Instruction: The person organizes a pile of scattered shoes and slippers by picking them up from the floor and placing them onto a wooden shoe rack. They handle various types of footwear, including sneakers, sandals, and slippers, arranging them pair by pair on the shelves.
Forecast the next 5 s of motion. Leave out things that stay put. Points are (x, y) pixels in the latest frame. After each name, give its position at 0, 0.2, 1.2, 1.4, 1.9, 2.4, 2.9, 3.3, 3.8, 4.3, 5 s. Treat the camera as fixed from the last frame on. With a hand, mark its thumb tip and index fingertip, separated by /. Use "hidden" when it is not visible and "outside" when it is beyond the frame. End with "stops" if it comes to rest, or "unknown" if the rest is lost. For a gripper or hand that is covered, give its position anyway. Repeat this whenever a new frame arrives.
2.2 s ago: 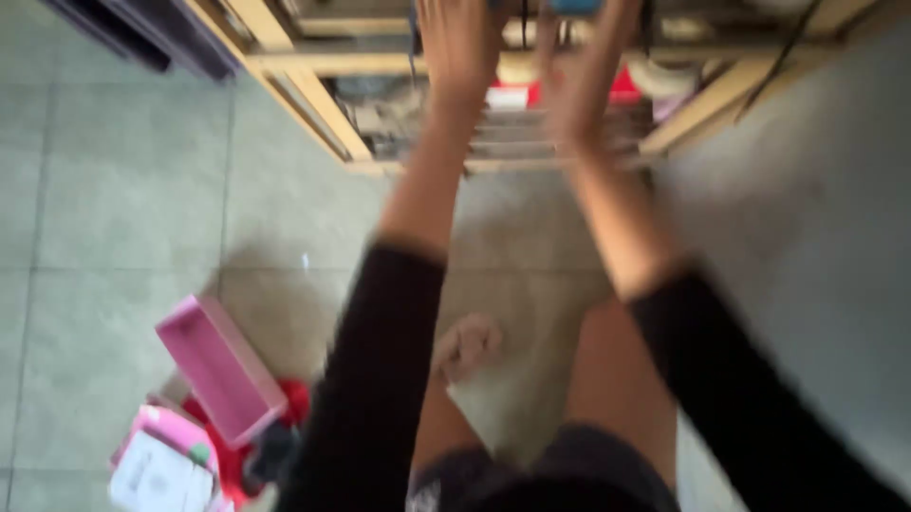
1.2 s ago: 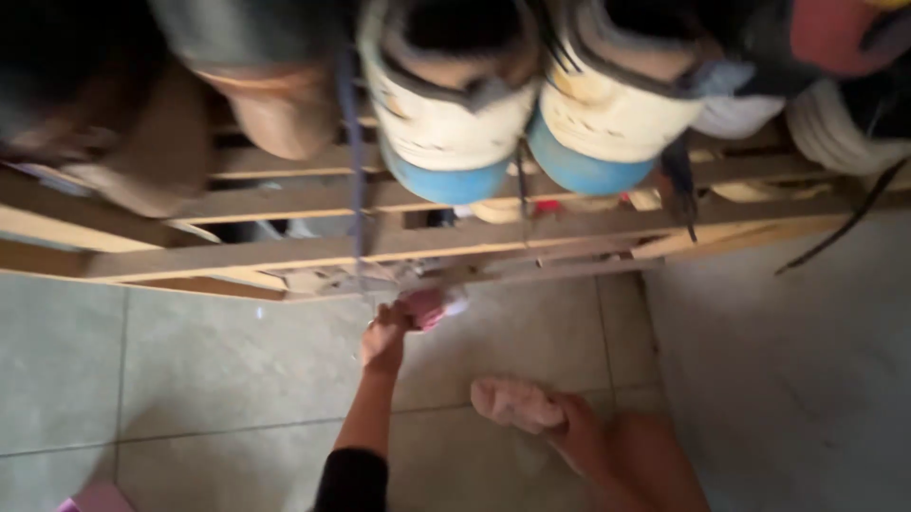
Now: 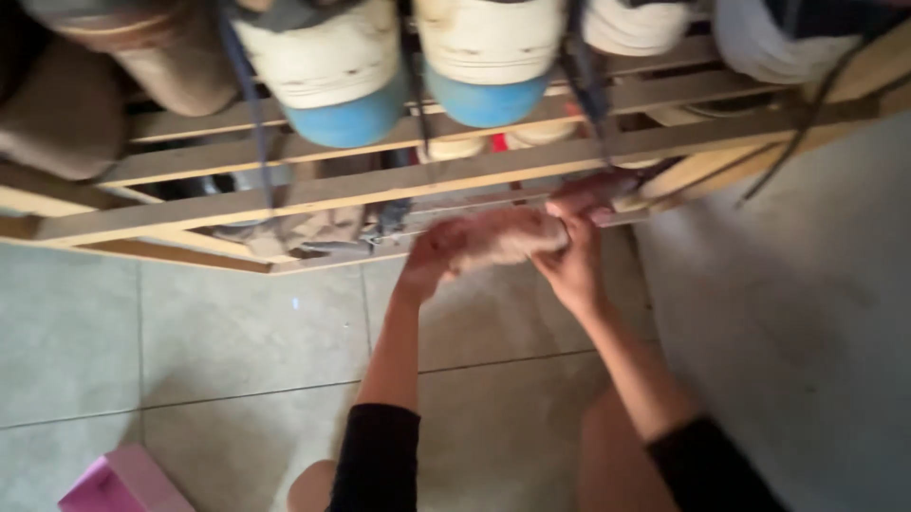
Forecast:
pale pink sandals: (501, 238) (477, 209) (458, 206) stops
left hand: (465, 248)/(464, 227) (467, 224)/(437, 204) (570, 244)/(553, 202) (571, 260)/(548, 217) (422, 389)/(400, 360) outside outside outside outside outside outside
right hand: (537, 252)/(560, 219) (526, 212)/(531, 191) (583, 195)/(590, 155) (567, 225)/(587, 182) (439, 383)/(453, 334) outside outside outside outside outside outside

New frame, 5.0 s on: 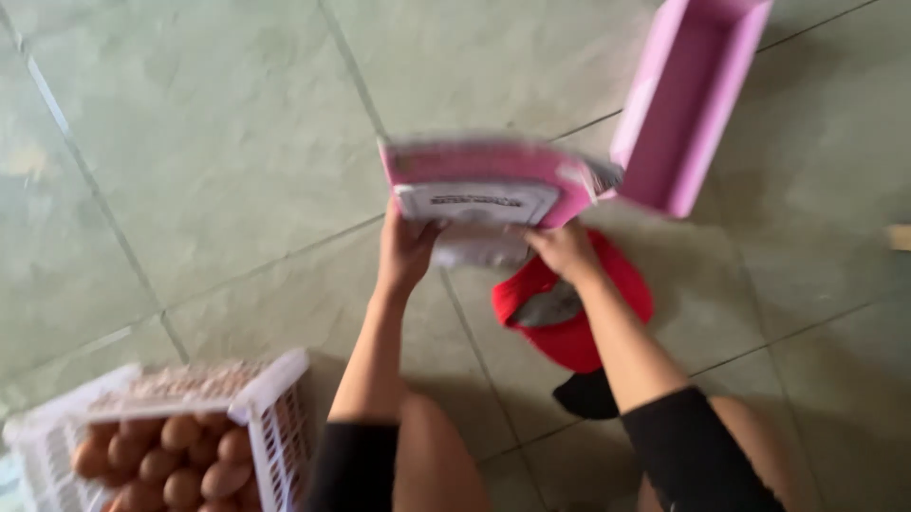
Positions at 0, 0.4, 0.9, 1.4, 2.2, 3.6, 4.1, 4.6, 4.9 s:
stack of pink and white books: (491, 199) (694, 347) outside outside hidden hidden hidden hidden hidden
left hand: (449, 222)/(426, 187) (654, 370)/(655, 363) outside outside unknown
right hand: (518, 235)/(519, 217) (826, 473)/(805, 409) outside outside unknown

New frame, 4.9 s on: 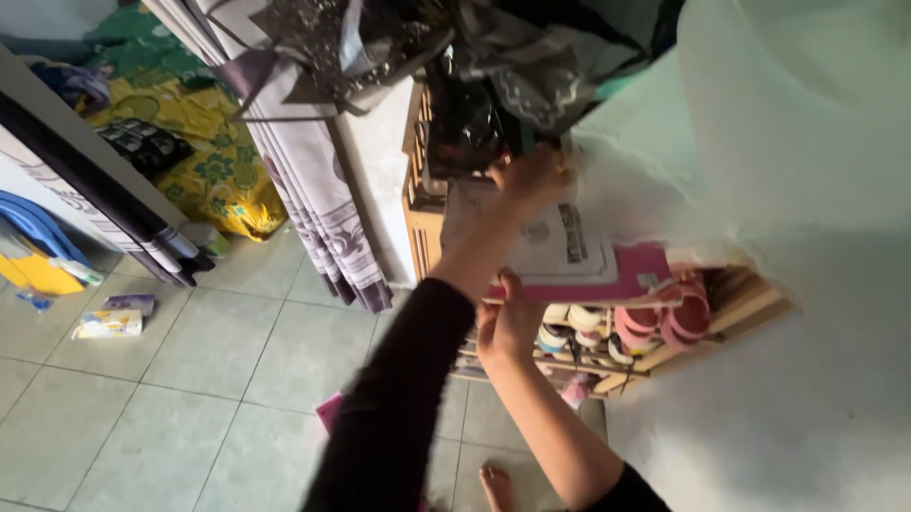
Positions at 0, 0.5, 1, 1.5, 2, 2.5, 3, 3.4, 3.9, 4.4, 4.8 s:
stack of pink and white books: (558, 249) (556, 242) (522, 203) (511, 194) (511, 213) hidden hidden hidden hidden hidden hidden
red visor cap: (398, 507) (398, 507) (398, 507) (398, 507) (398, 507) (398, 507) (398, 507) outside outside outside outside
long pink box: (330, 412) (330, 412) (330, 412) (330, 412) (330, 412) (330, 412) (330, 412) (330, 412) (354, 479) outside outside
left hand: (566, 177)/(548, 157) (548, 124)/(525, 102) (464, 157)/(467, 141) (445, 179)/(429, 171) (403, 219)/(399, 228) outside outside outside outside outside outside
right hand: (504, 273)/(514, 266) (490, 275)/(503, 268) (487, 226)/(515, 216) (482, 217)/(492, 219) (496, 267)/(478, 269) (412, 486)/(414, 489) outside/(411, 504) outside outside outside outside

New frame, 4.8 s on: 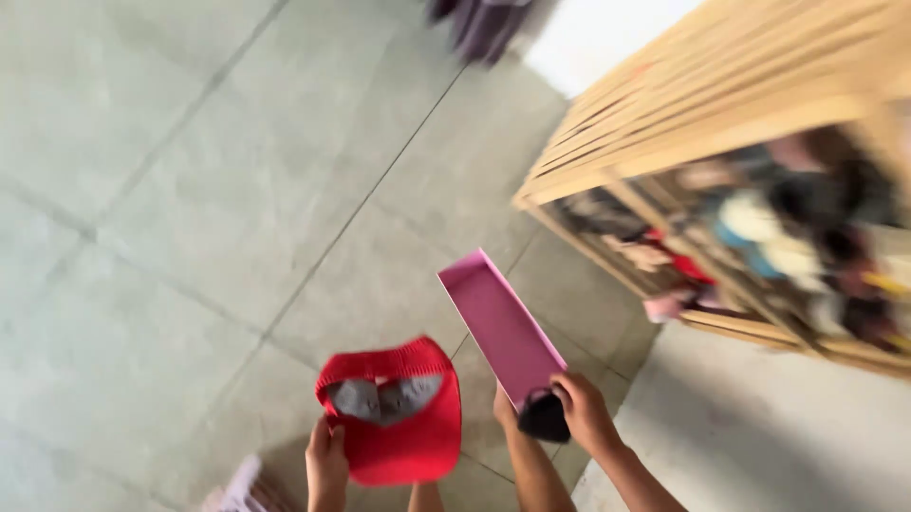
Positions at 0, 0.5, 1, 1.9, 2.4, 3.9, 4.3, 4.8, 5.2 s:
black face mask: (542, 418) (742, 426) (786, 238) hidden hidden hidden hidden hidden hidden
red visor cap: (390, 412) (475, 360) (543, 339) (546, 382) (605, 371) hidden hidden hidden hidden
long pink box: (501, 327) outside outside outside outside outside outside stops
left hand: (338, 421)/(337, 407) (460, 370)/(460, 344) (592, 356)/(584, 328) (657, 403)/(648, 368) (779, 387)/(783, 357) (803, 347)/(784, 326) (768, 413)/(756, 383) outside/(671, 503) outside
right hand: (556, 387)/(554, 377) (834, 432)/(843, 436) (888, 263)/outside outside (840, 478)/(842, 463) outside (854, 419)/(876, 401) outside/(767, 476) outside

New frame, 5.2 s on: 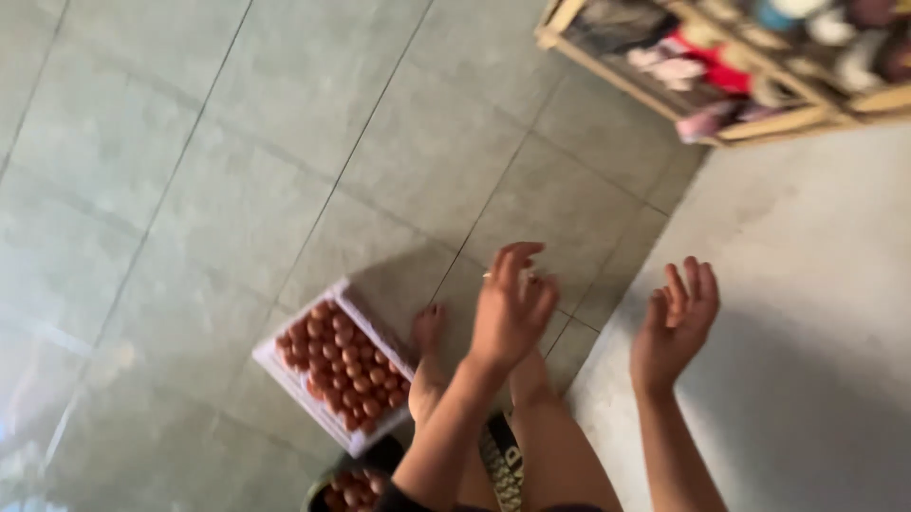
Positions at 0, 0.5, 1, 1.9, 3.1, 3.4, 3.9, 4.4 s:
left hand: (552, 283)/(541, 247) outside outside unknown
right hand: (661, 298)/(707, 271) outside outside unknown

